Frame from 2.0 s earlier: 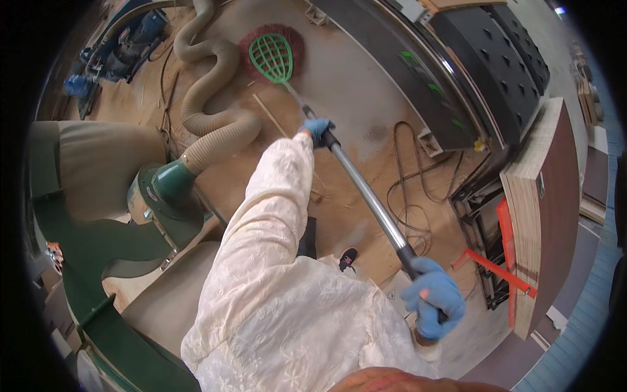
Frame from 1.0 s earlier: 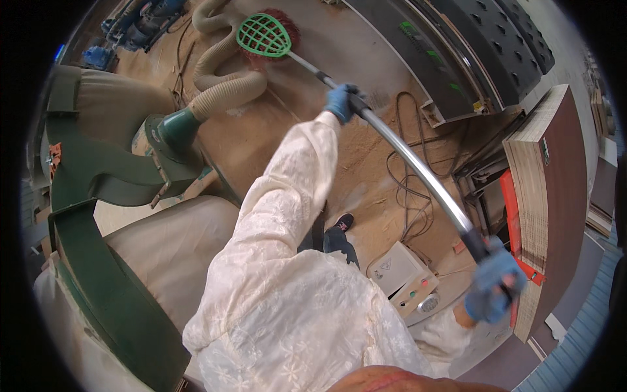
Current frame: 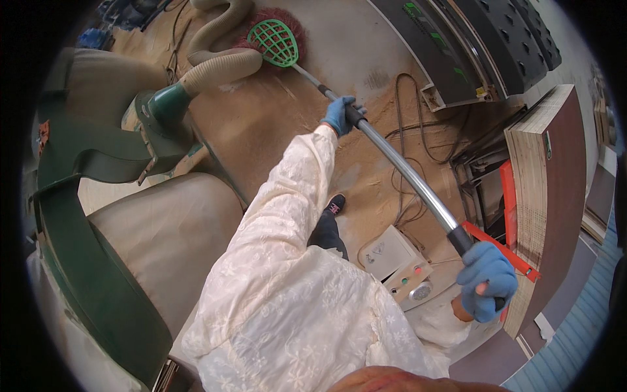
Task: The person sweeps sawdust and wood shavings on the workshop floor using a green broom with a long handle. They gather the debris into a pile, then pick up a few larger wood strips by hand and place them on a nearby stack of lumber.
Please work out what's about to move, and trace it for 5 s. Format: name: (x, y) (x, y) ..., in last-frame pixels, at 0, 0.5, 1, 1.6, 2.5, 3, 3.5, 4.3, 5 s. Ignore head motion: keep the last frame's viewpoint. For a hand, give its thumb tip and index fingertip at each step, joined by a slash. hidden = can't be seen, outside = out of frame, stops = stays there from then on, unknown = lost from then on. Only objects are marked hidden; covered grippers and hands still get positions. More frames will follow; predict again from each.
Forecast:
long-handled green broom with red bristles: (274, 43) (288, 125) (196, 136) (196, 174) (206, 212) (202, 197) (264, 224) (266, 201) (279, 296)
left hand: (352, 98)/(352, 101) (429, 240)/(428, 242) (328, 190)/(334, 192) (290, 189)/(291, 190) (278, 190)/(277, 190) (282, 196)/(285, 198) (388, 303)/(391, 302) (339, 203)/(338, 203) (366, 331)/(368, 331)
right hand: (476, 293)/(481, 291) outside (486, 363)/(489, 360) (389, 385)/(389, 387) (388, 381)/(392, 377) (365, 387)/(367, 384) outside outside outside

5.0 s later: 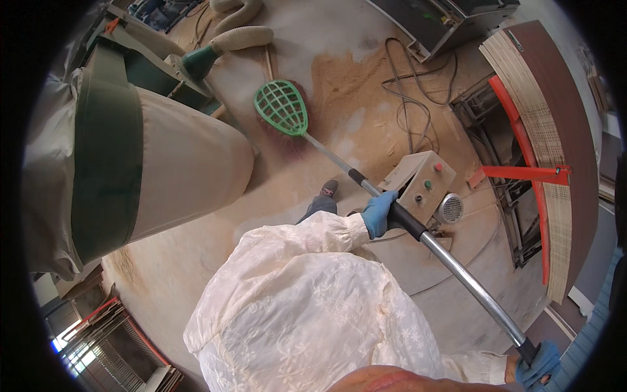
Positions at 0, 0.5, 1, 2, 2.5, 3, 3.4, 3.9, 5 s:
long-handled green broom with red bristles: (282, 108) (251, 46) (290, 61) (305, 31) (360, 17) (388, 45) (366, 128) (324, 203) (326, 259)
left hand: (396, 190)/(398, 198) (301, 81)/(304, 84) (362, 131)/(361, 135) (340, 95)/(341, 100) (397, 116)/(407, 119) (394, 120)/(394, 122) (409, 186)/(411, 190) (445, 252)/(447, 258) (408, 238)/(410, 242)
right hand: (547, 366)/(540, 363) (386, 174)/(385, 163) (466, 292)/(470, 291) (420, 205)/(425, 195) (511, 363)/(502, 362) (471, 257)/(478, 256) (522, 352)/(520, 353) unknown

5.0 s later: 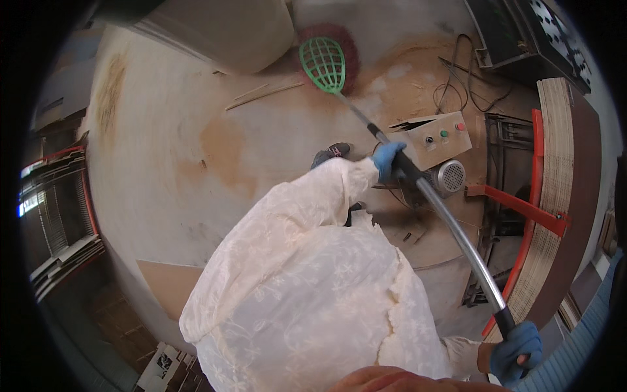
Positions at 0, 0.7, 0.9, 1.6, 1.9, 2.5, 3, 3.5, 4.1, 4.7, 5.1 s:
long-handled green broom with red bristles: (323, 65) (361, 101) (420, 50) (434, 18) (431, 33) (412, 170) (395, 83) outside (515, 4) (512, 1) outside
left hand: (403, 144)/(403, 152) (432, 213)/(430, 217) (454, 163)/(449, 167) (455, 103)/(451, 107) (468, 119)/(467, 124) (401, 208)/(401, 216) (421, 183)/(419, 185) (458, 91)/(459, 91) (486, 59)/(487, 59) (460, 31)/(461, 32) (432, 36)/(432, 36)
right hand: (521, 359)/(517, 361) outside outside (519, 189)/(528, 174) (557, 288)/(567, 279) outside unknown

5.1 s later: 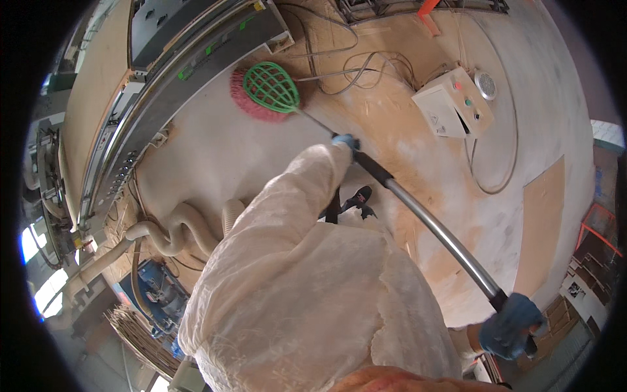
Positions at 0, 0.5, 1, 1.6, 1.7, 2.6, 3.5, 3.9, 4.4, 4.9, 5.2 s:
long-handled green broom with red bristles: (271, 88) (315, 109) (247, 78) (255, 69) (256, 75) (257, 74) (316, 63) (344, 37) (349, 47) (344, 60) (346, 63)
bunch of dark power cables: (323, 75) (323, 75) (323, 75) (323, 75) (323, 75) (352, 97) (384, 45) (380, 39) (354, 74) (334, 62) (324, 66)
left hand: (356, 140)/(356, 140) (396, 187)/(398, 185) (345, 126)/(349, 130) (313, 122)/(321, 126) (313, 124)/(321, 127) (308, 131)/(312, 133) (372, 137)/(376, 138) (392, 124)/(398, 129) (383, 128)/(388, 131) (371, 136)/(375, 139) (363, 132)/(367, 134)
right hand: (528, 333)/(521, 326) (538, 335)/(536, 337) (481, 190)/(479, 175) (376, 163)/(375, 170) (367, 127)/(369, 130) (366, 96)/(367, 97) (415, 57)/(422, 56) (416, 55)/(420, 53) (384, 99)/(384, 100) (334, 70)/(342, 66) (330, 69)/(324, 63)

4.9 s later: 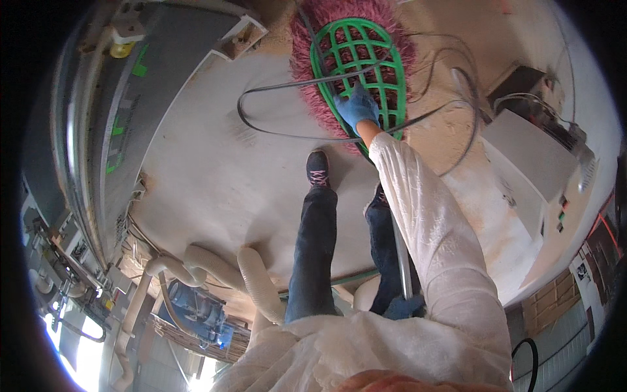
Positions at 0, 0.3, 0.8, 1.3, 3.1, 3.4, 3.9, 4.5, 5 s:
long-handled green broom with red bristles: (361, 76) (362, 70) (358, 68) (360, 79) outside outside outside outside outside
bunch of dark power cables: (338, 78) (320, 80) (340, 99) (343, 122) (355, 170) (372, 154) (371, 108) (419, 144) (395, 153)
left hand: (409, 284)/(414, 289) (399, 263)/(404, 269) (404, 264)/(407, 272) (409, 267)/(410, 275) (387, 127)/(393, 125) (359, 52)/(364, 51) (334, 16)/(337, 17) (398, 167)/(399, 173) (422, 168)/(423, 172)
right hand: (341, 98)/(356, 82) (333, 84)/(318, 73) (342, 101)/(345, 100) (351, 118)/(351, 118) (364, 174)/(373, 152) (383, 162)/(390, 146) (382, 125)/(386, 115) (463, 177)/(465, 165) (435, 168)/(444, 156)

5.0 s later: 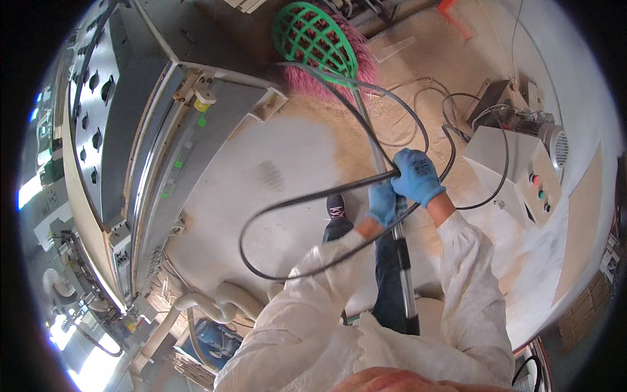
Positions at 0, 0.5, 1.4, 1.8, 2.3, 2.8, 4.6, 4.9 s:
long-handled green broom with red bristles: (315, 43) (274, 30) (282, 59) (340, 128) (364, 183) (320, 158) (407, 322) (328, 297)
bunch of dark power cables: (382, 176) (355, 145) (342, 140) (342, 173) stops
left hand: (396, 179)/(397, 182) (317, 95)/(321, 101) (362, 146)/(367, 150) (425, 244)/(430, 246) (450, 287)/(452, 286) (378, 245)/(381, 248) outside/(423, 391) (370, 384)/(374, 384)
right hand: (396, 173)/(401, 164) (367, 144)/(368, 135) (443, 329)/(411, 341) outside outside outside unknown

